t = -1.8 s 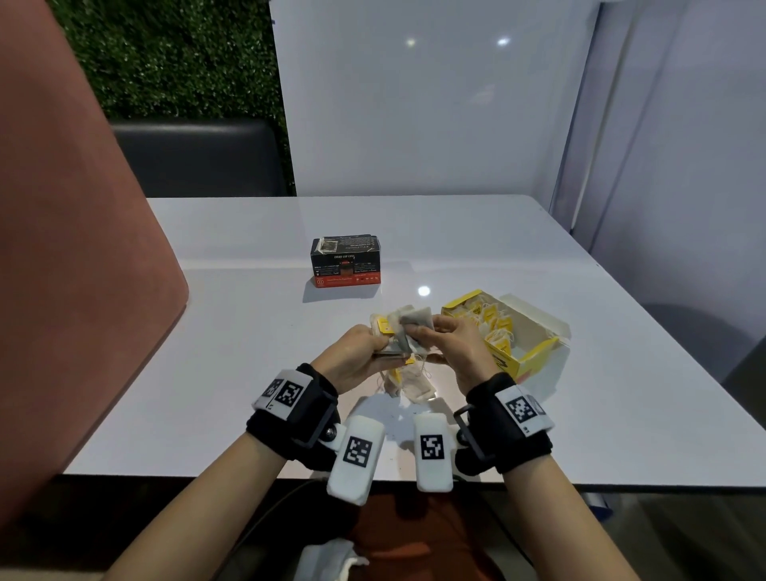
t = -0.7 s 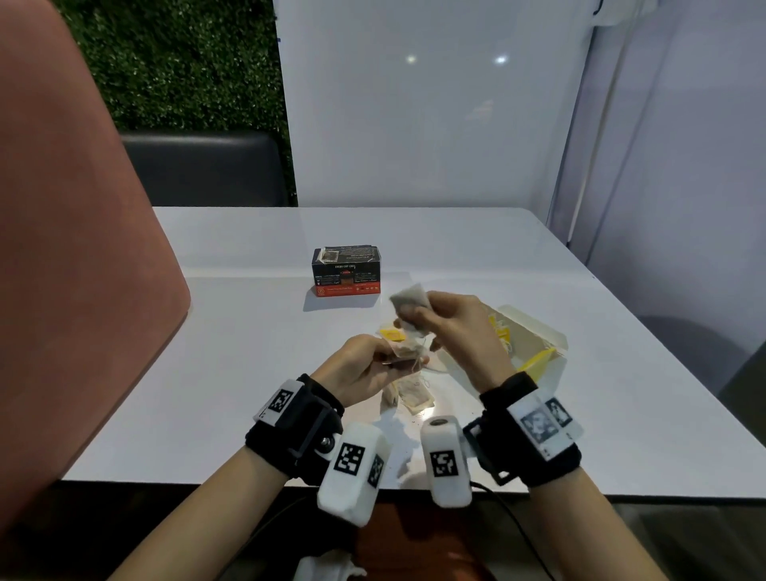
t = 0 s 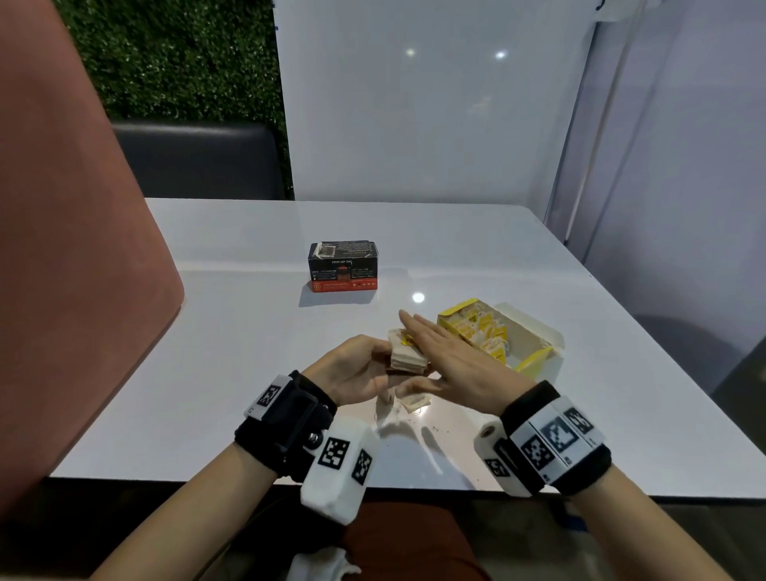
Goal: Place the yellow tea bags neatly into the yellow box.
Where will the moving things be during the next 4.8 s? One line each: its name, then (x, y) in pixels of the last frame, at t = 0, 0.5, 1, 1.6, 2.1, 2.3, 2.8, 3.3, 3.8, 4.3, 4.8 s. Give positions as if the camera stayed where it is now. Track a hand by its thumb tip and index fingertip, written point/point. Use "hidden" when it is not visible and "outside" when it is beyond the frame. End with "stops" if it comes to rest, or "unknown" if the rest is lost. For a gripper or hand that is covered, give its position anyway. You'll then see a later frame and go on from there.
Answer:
stack of yellow-tagged tea bags: (407, 352) (403, 357) (400, 360) (451, 336) (527, 331) (517, 346) hidden hidden hidden hidden hidden
yellow-tagged tea bag: hidden hidden hidden hidden (365, 347) (365, 347) (365, 347) (365, 347) (365, 347) (365, 347) (360, 332)
left hand: (397, 350)/(424, 352) (397, 359)/(418, 356) (398, 342)/(425, 350) (460, 351)/(438, 303) (502, 335)/(505, 332) (498, 355)/(497, 358) (492, 349)/(489, 354) (490, 352)/(487, 360) (484, 347)/(484, 350) (365, 350)/(357, 325) (356, 340)/(354, 319)
right hand: (395, 385)/(400, 310) (412, 366)/(412, 352) (418, 389)/(404, 360) (445, 358)/(430, 293) (544, 319)/(521, 318) (529, 339)/(505, 339) (494, 349)/(488, 338) (490, 344)/(482, 335) (499, 346)/(487, 334) (415, 325)/(400, 305) (410, 354)/(384, 340)

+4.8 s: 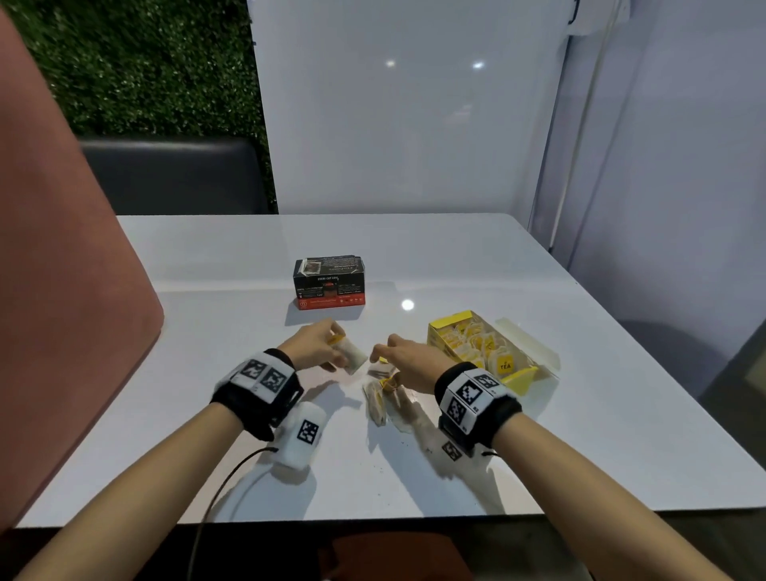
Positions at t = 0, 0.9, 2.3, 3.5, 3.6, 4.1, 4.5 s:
stack of yellow-tagged tea bags: (388, 399) (388, 400) (395, 397) (343, 419) (340, 419) (343, 432) (341, 439)
yellow-tagged tea bag: (348, 352) (319, 410) (330, 368) hidden hidden hidden hidden
left hand: (345, 360)/(342, 339) (320, 398)/(344, 404) (288, 358)/(299, 349) (339, 384)/(365, 402) (342, 404)/(364, 409) (332, 366)/(375, 399) (343, 374)/(373, 401)
right hand: (400, 372)/(373, 359) (397, 405)/(371, 365) (396, 391)/(400, 387) (339, 399)/(353, 386) (351, 396)/(359, 383) (359, 384)/(343, 354) (347, 397)/(342, 390)

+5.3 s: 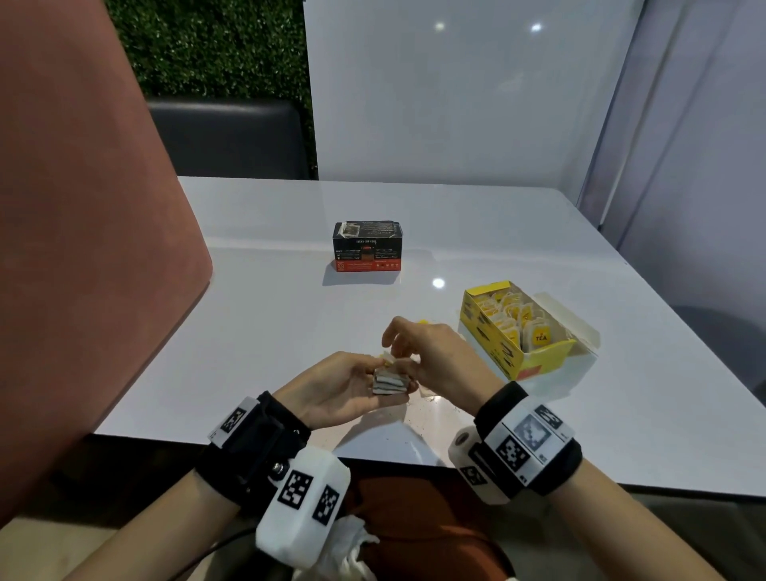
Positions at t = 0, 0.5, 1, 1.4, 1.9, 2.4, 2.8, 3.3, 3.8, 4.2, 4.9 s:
stack of yellow-tagged tea bags: (389, 379) (383, 378) (371, 374) (378, 380) (368, 385) (371, 374) (381, 386) (389, 399) (412, 384) (411, 384) (410, 398)
yellow-tagged tea bag: hidden hidden (426, 376) (416, 327) hidden hidden hidden hidden hidden hidden hidden
yellow-tagged tea bag: hidden hidden hidden hidden (449, 338) (444, 344) (406, 336) (396, 365) (421, 354) (424, 363) (410, 369)
left hand: (389, 362)/(410, 368) (380, 365)/(404, 371) (370, 385)/(389, 378) (372, 392)/(395, 383) (375, 363)/(390, 369) (371, 369)/(389, 377) (374, 372)/(405, 377) (381, 349)/(422, 385) (416, 386)/(436, 383) (414, 381)/(436, 379) (410, 396)/(436, 390)
right hand: (394, 358)/(384, 341) (388, 371)/(374, 351) (433, 372)/(424, 354) (416, 323)/(415, 309) (382, 397)/(373, 385) (447, 343)/(456, 336) (402, 333)/(406, 328) (403, 353)/(402, 350) (423, 331)/(421, 329) (435, 348)/(433, 348) (417, 387)/(411, 374)

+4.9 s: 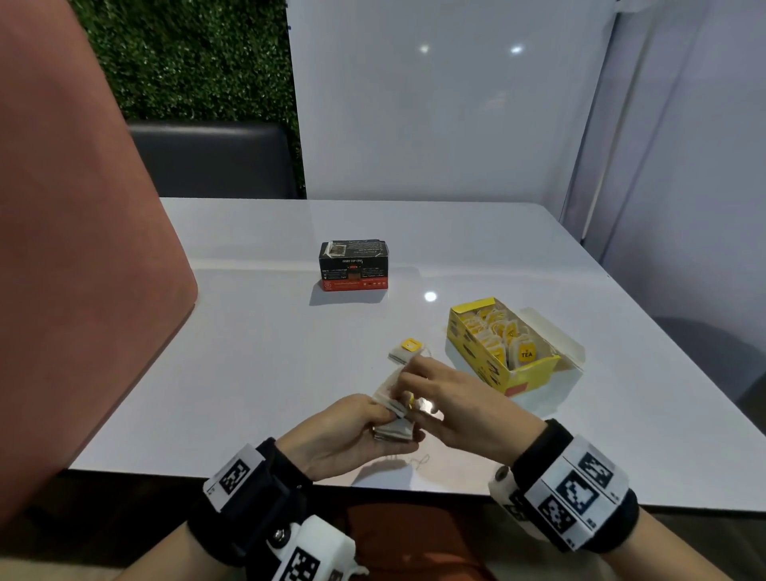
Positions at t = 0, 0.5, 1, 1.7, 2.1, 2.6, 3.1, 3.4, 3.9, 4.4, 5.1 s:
stack of yellow-tagged tea bags: (395, 423) (392, 429) (392, 431) (403, 436) (409, 416) (470, 356) (521, 345) hidden hidden hidden hidden
yellow-tagged tea bag: (394, 393) (433, 355) (412, 398) (403, 415) hidden hidden hidden hidden hidden hidden hidden
yellow-tagged tea bag: (407, 351) (407, 351) (407, 351) (407, 351) (407, 351) (407, 351) (407, 351) (407, 351) (410, 352) (413, 354) (546, 323)
left hand: (396, 420)/(421, 413) (395, 406)/(422, 418) (391, 392)/(421, 423) (369, 354)/(431, 425) (413, 409)/(432, 413) (473, 377)/(439, 319) (483, 356)/(499, 355) (482, 359)/(476, 333) (463, 333)/(465, 315) (405, 351)/(394, 341) (518, 332)/(517, 328)
right hand: (402, 411)/(396, 397) (438, 355)/(416, 351) (407, 384)/(386, 373) (381, 428)/(381, 410) (392, 362)/(388, 386) (476, 370)/(459, 351) (534, 350)/(508, 338) (505, 364)/(490, 357) (498, 363)/(485, 361) (527, 318)/(514, 317) (556, 329)/(535, 326)

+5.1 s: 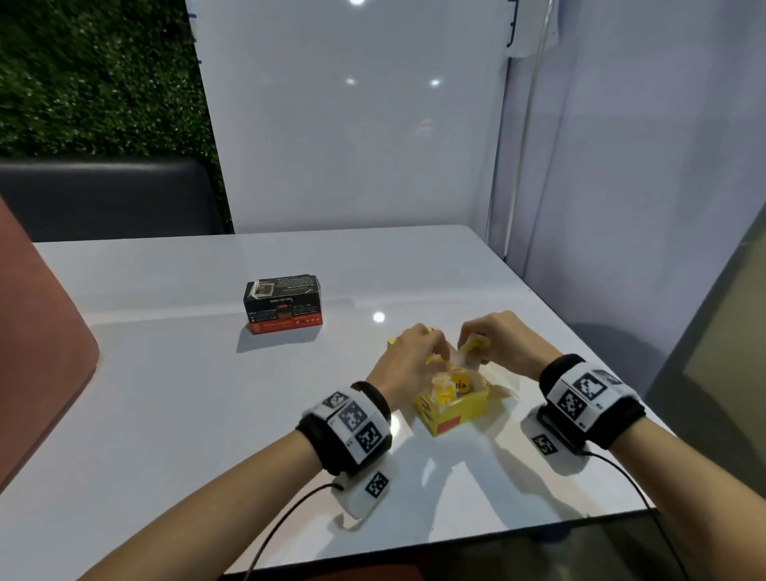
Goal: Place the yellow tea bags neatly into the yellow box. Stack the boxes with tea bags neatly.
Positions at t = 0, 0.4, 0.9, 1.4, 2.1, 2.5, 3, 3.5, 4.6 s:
yellow tea box: (444, 386) (444, 386) (444, 386) (403, 388) (319, 409) (313, 411) (317, 415) (313, 413) (328, 331)
black and red tea box: (284, 304) (284, 304) (284, 304) (284, 304) (284, 304) (284, 304) (284, 304) (284, 304) (346, 301)
left hand: (447, 361)/(446, 357) (437, 385)/(443, 395) (406, 328)/(412, 310) (361, 373)/(362, 342) (296, 455)/(290, 387) (297, 447)/(290, 390) (296, 448)/(290, 388) (290, 439)/(289, 383) (311, 313)/(326, 294)
right hand: (482, 353)/(462, 353) (459, 388)/(449, 392) (472, 350)/(453, 353) (457, 343)/(444, 328) (371, 348)/(371, 359) (364, 336)/(348, 334) (376, 402)/(354, 388) (341, 424)/(309, 385) (352, 353)/(323, 331)

